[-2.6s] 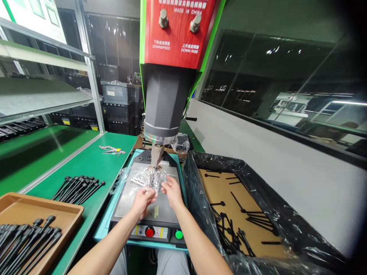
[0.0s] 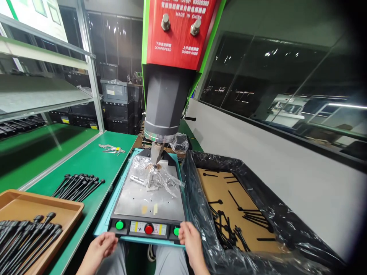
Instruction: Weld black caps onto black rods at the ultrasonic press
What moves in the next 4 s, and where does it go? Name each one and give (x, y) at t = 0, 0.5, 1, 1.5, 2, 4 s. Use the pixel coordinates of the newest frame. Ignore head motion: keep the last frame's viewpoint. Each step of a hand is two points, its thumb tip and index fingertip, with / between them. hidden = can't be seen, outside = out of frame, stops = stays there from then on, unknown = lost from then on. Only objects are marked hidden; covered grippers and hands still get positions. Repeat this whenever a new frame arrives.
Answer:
clear plastic film: (157, 176) (157, 176) (157, 176) (157, 176) (157, 176) (155, 188)
black rod with round head: (151, 179) (151, 179) (151, 179) (151, 179) (151, 179) (152, 190)
right hand: (182, 219)/(180, 226) (176, 230)/(174, 235) (173, 234)/(172, 240) (167, 234)/(166, 240) (169, 207)/(173, 202) (160, 181)/(160, 186)

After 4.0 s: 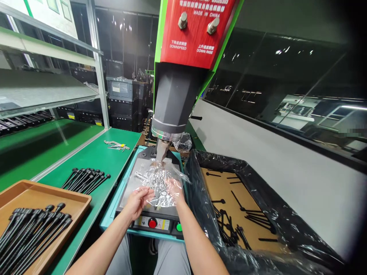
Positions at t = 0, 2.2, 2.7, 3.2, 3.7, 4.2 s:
clear plastic film: (161, 185) (159, 175) stops
black rod with round head: hidden hidden hidden (175, 247) (145, 234) (151, 233)
small black cap: hidden hidden hidden (95, 223) (140, 230) (148, 229)
left hand: (150, 189)/(148, 188) outside outside (97, 229)/(100, 216) (139, 238)/(141, 226) (148, 236)/(149, 224)

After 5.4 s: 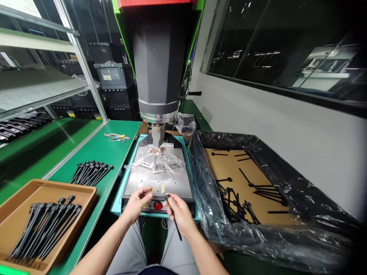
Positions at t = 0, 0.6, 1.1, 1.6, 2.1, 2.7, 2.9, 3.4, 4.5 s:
clear plastic film: (158, 161) (158, 161) (162, 168) (158, 163) (160, 165) (165, 164) (162, 157) stops
black rod with round head: (174, 218) (180, 192) (165, 167) (159, 163) (154, 160) stops
left hand: (151, 193)/(150, 188) (148, 173)/(147, 173) (149, 170)/(148, 169) (149, 166)/(149, 166) (150, 168)/(150, 168) (157, 171)/(156, 172) (154, 182)/(154, 180) (138, 203)/(133, 211) (144, 216)/(143, 219)
right hand: (170, 196)/(166, 194) (175, 173)/(177, 175) (161, 157)/(162, 153) unknown

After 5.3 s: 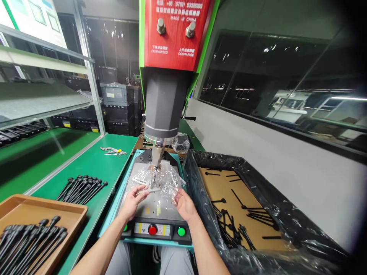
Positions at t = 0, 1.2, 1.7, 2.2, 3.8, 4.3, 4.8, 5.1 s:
black rod with round head: (153, 179) (164, 237) (144, 220) (32, 252) hidden hidden hidden hidden
black rod with round head: hidden hidden hidden hidden hidden hidden outside (143, 245)
small black cap: hidden hidden hidden hidden hidden outside (129, 235) (137, 241)
left hand: (145, 192)/(146, 186) (148, 195)/(147, 189) (143, 232)/(146, 231) (38, 253)/(43, 250) outside outside/(45, 270) (127, 242)/(131, 229) (135, 250)/(137, 238)
right hand: (180, 190)/(176, 191) (163, 210)/(164, 215) (144, 219)/(147, 212) (139, 228)/(142, 218) unknown

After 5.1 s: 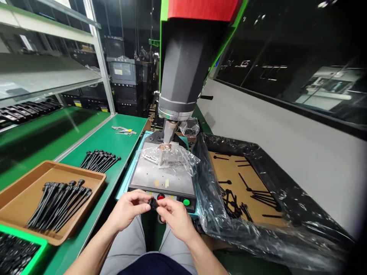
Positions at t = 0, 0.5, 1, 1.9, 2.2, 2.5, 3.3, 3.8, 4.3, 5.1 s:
black rod with round head: (156, 205) (159, 205) (164, 202) (195, 200) (195, 189) (189, 186) (168, 153) stops
small black cap: (151, 202) (155, 201) (158, 198) hidden hidden hidden hidden hidden hidden hidden
left hand: (151, 207)/(152, 200) (153, 205)/(154, 199) (157, 200)/(157, 196) (159, 173)/(157, 171) (156, 165)/(155, 163) (155, 164)/(155, 164) (155, 155)/(155, 154) (155, 152)/(155, 152) (158, 157)/(156, 157) (161, 161)/(159, 162)
right hand: (157, 207)/(154, 206) (159, 206)/(156, 209) (162, 202)/(161, 210) (192, 183)/(188, 182) (192, 173)/(191, 173) (184, 170)/(185, 171) (168, 147)/(168, 144) (166, 145)/(168, 147) (175, 159)/(176, 157) (183, 177)/(183, 177)

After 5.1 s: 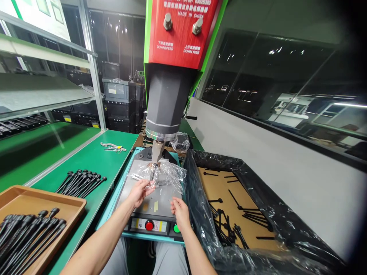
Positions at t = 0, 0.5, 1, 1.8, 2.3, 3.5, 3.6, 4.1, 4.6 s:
left hand: (149, 182)/(147, 183) (154, 186)/(152, 186) (153, 190)/(151, 191) (128, 223)/(123, 230) (128, 224)/(125, 231) (143, 189)/(140, 187) (142, 190)/(141, 190) (141, 187)/(140, 189) (143, 185)/(141, 187)
right hand: (172, 199)/(173, 199) (173, 202)/(173, 203) (173, 203)/(173, 203) (178, 229)/(175, 233) (175, 232)/(173, 239) (172, 190)/(170, 185) (170, 192)/(168, 188) (155, 170)/(157, 164) (158, 168)/(158, 164)

